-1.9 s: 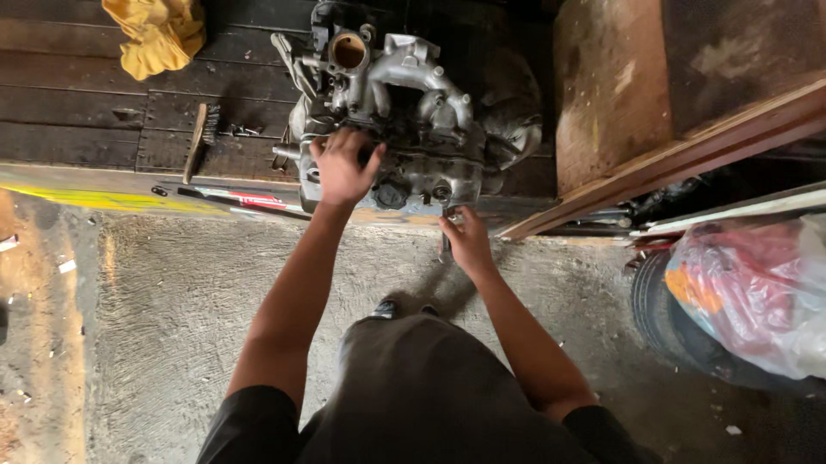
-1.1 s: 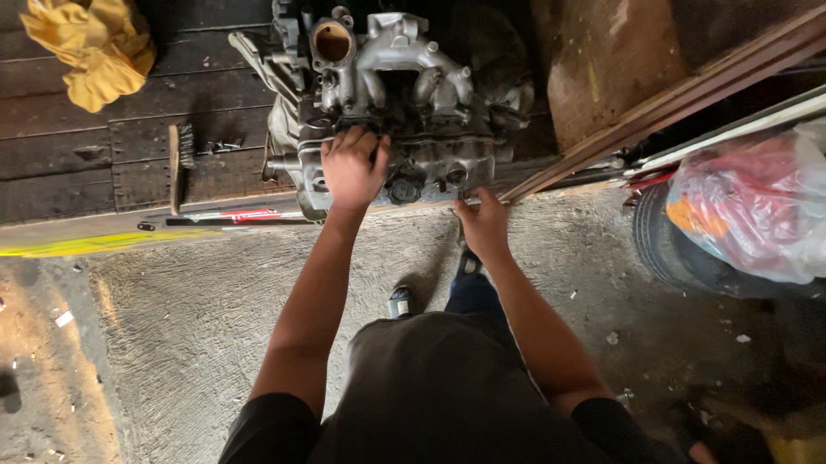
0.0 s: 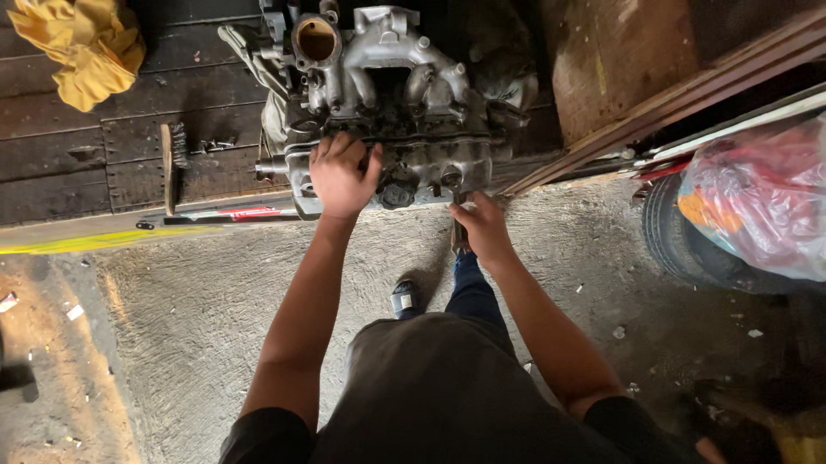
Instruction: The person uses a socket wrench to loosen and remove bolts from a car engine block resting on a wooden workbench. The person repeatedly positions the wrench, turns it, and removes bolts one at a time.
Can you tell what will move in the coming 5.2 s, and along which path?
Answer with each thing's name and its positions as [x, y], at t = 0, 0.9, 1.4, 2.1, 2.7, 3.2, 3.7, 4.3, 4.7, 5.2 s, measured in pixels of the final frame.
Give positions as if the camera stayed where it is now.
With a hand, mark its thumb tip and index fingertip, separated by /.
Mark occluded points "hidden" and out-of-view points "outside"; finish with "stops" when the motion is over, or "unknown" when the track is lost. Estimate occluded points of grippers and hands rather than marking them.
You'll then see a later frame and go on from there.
metal combination wrench: [457, 217] [461, 217] [461, 203] [460, 223] [455, 224] [466, 202] [473, 189] [459, 222] [455, 218] [466, 200]
right hand: [453, 208]/[455, 204] [453, 202]/[458, 200] [453, 207]/[465, 196] [457, 205]/[458, 204] [451, 204]/[454, 207] [456, 205]/[464, 201] [477, 202]/[482, 201] [451, 206]/[453, 204] [452, 199]/[452, 200] [459, 206]/[469, 194]

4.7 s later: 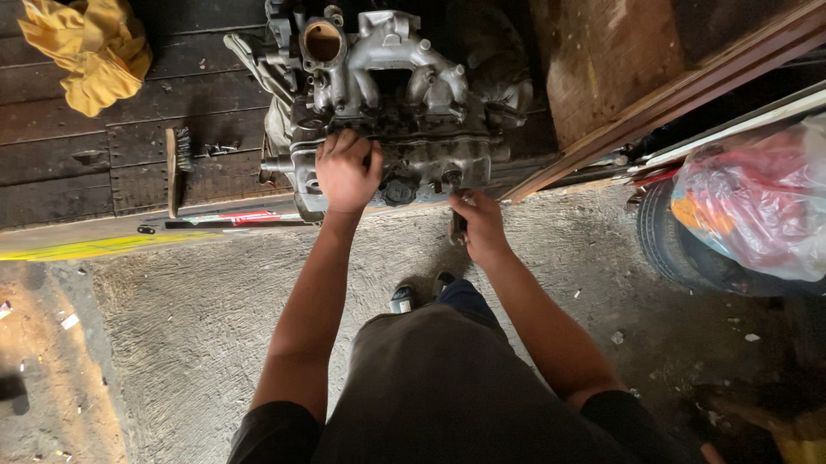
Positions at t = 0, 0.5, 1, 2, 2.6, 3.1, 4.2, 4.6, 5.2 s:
metal combination wrench: [456, 215] [465, 198] [476, 191] [461, 216] [461, 214] [467, 191] [478, 207] [472, 211] [465, 214]
right hand: [452, 196]/[452, 197] [458, 204]/[468, 193] [468, 199]/[477, 189] [457, 197]/[456, 198] [451, 199]/[459, 198] [466, 200]/[472, 191] [476, 190]/[465, 196] [463, 192]/[467, 197] [456, 203]/[465, 197]

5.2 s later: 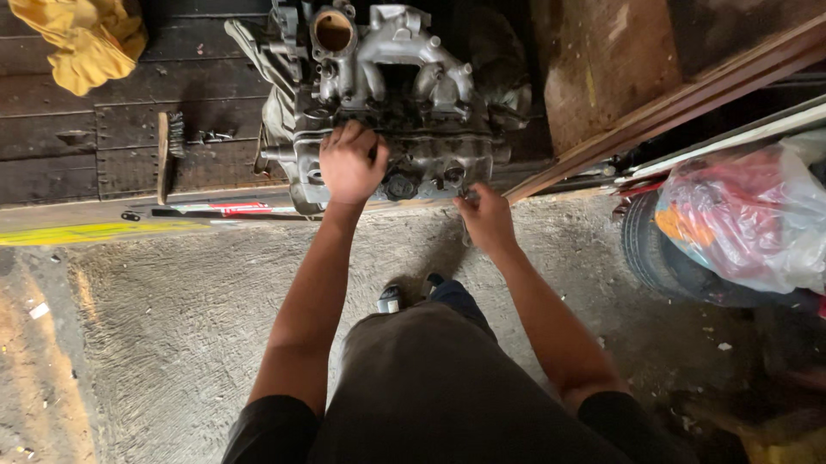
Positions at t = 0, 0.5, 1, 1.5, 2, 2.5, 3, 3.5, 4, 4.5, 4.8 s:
metal combination wrench: [463, 213] [461, 213] [464, 181] [459, 218] [455, 216] [457, 214] [464, 193] [466, 215] stops
right hand: [455, 201]/[463, 196] [454, 201]/[461, 198] [480, 195]/[466, 180] [454, 200]/[458, 198] [450, 198]/[454, 200] [453, 196]/[457, 198] [464, 198]/[469, 187] [461, 202]/[461, 205] [471, 190]/[459, 193] stops

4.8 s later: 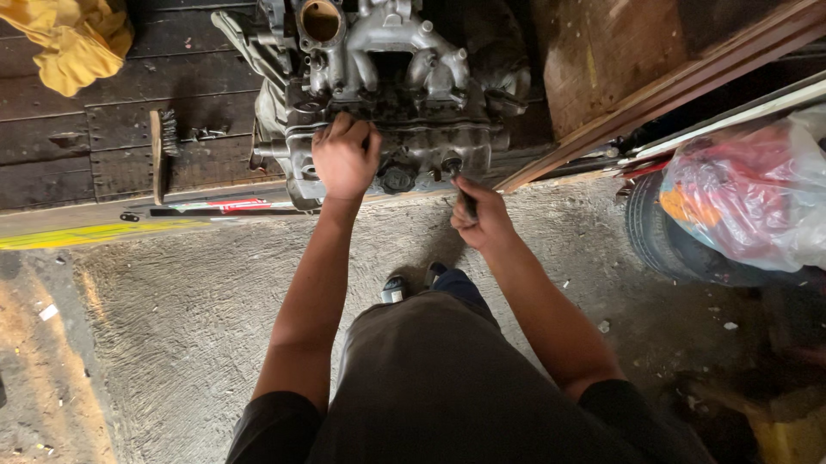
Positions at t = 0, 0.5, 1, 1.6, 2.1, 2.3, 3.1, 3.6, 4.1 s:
metal combination wrench: [467, 201] [462, 201] [480, 205] [459, 202] [457, 199] [461, 184] [459, 203] [462, 186] [469, 188]
right hand: [463, 178]/[455, 185] [452, 191]/[462, 187] [467, 184]/[472, 181] [460, 183]/[454, 186] [451, 185]/[454, 185] [457, 189]/[465, 182] [463, 188]/[459, 193] [455, 183]/[453, 184] [455, 183]/[459, 185]

